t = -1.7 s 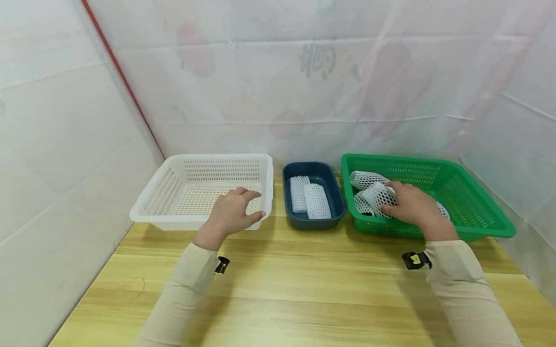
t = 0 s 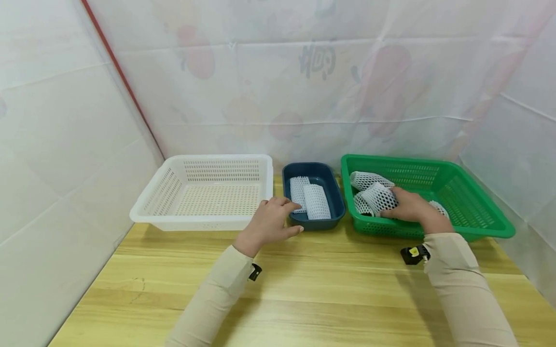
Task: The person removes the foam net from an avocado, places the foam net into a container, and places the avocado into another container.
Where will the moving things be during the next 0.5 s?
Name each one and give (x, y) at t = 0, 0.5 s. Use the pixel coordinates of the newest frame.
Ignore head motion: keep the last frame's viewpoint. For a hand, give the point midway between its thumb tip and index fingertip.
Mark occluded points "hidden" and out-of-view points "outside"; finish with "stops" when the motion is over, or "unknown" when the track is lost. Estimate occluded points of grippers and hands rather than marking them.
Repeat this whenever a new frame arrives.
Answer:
left hand: (306, 220) (317, 230)

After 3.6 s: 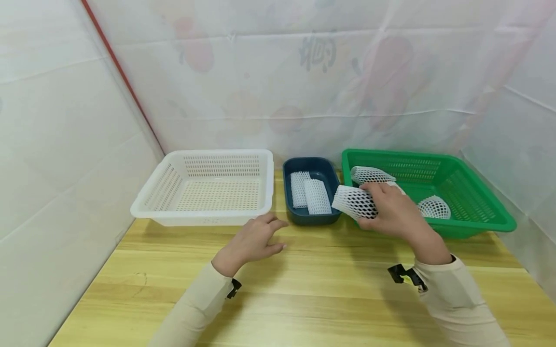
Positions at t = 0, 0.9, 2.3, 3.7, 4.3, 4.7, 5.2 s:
dark green avocado: (361, 203) (336, 222) (307, 235) stops
white foam net sleeve: (356, 202) (331, 222) (304, 235) (306, 233) stops
left hand: (290, 238) (272, 244) (244, 242) (259, 246) (273, 240) (277, 240) (284, 236)
right hand: (366, 206) (341, 223) (312, 238) (322, 235) (329, 237) stops

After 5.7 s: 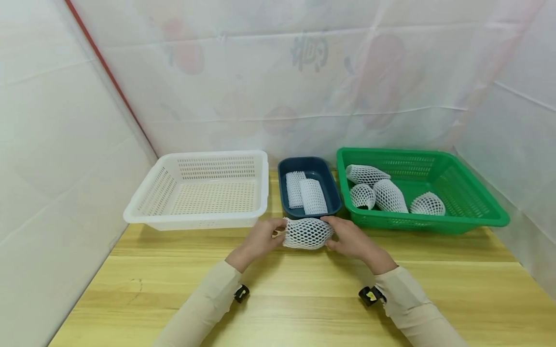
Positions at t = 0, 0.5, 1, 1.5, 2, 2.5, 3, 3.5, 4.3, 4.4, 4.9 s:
dark green avocado: (307, 233) (305, 235) (305, 236) (303, 237) (301, 240) (299, 240) (296, 235) (296, 235) (294, 236) (293, 236) (290, 236)
right hand: (328, 233) (329, 234) (329, 234) (334, 239) (344, 240) (342, 241) (335, 236) (321, 238) (324, 236) (326, 236) (330, 237)

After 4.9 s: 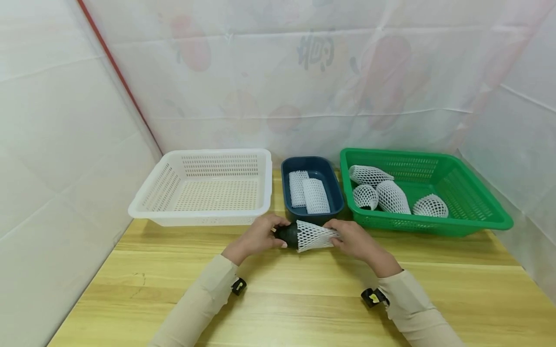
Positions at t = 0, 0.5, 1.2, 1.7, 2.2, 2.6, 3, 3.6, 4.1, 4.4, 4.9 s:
dark green avocado: (292, 234) (291, 232) (294, 231) (284, 236) (281, 236) (276, 234) (270, 225) (259, 213) (245, 201) (245, 197) (240, 190)
white foam net sleeve: (314, 236) (311, 232) (304, 233) (324, 233) (321, 228) (328, 218) (321, 203) (308, 191) (297, 193) stops
left hand: (292, 237) (295, 235) (299, 234) (289, 240) (287, 240) (282, 235) (276, 227) (263, 213) (249, 201) (248, 196) (242, 187)
right hand: (332, 237) (323, 232) (314, 233) (334, 233) (330, 225) (330, 206) (325, 191) (314, 180) (309, 173) (309, 178) (307, 190)

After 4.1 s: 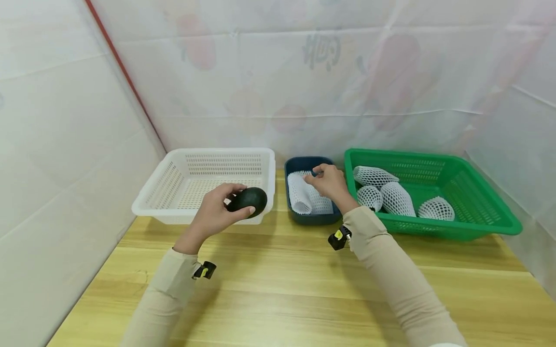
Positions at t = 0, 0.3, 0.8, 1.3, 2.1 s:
dark green avocado: (248, 201) (249, 197) (243, 190) (233, 197) (220, 184)
left hand: (252, 201) (252, 196) (245, 187) (238, 187) (262, 198)
right hand: (313, 173) (313, 178) (310, 191) (299, 197) (317, 198)

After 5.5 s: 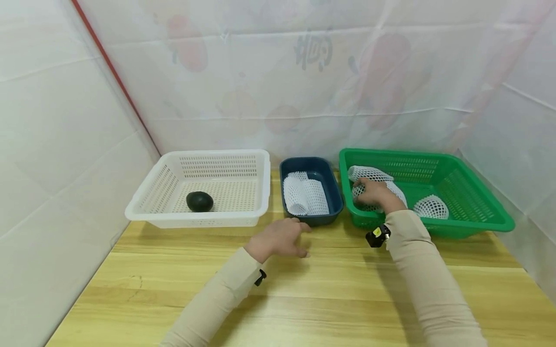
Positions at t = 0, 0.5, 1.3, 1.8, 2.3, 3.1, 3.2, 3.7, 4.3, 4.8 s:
avocado in white foam net: (361, 192) (364, 187) (359, 179) (352, 182) (340, 191) (320, 215) (318, 219) (308, 227) (298, 234) (297, 234)
left hand: (314, 247) (313, 243) (296, 240) (287, 243) (281, 243) (271, 244) (269, 243) (259, 243) (251, 247) (252, 246)
right hand: (361, 193) (363, 187) (361, 184) (355, 188) (343, 200) (327, 225) (324, 228) (316, 236) (305, 243) (304, 241)

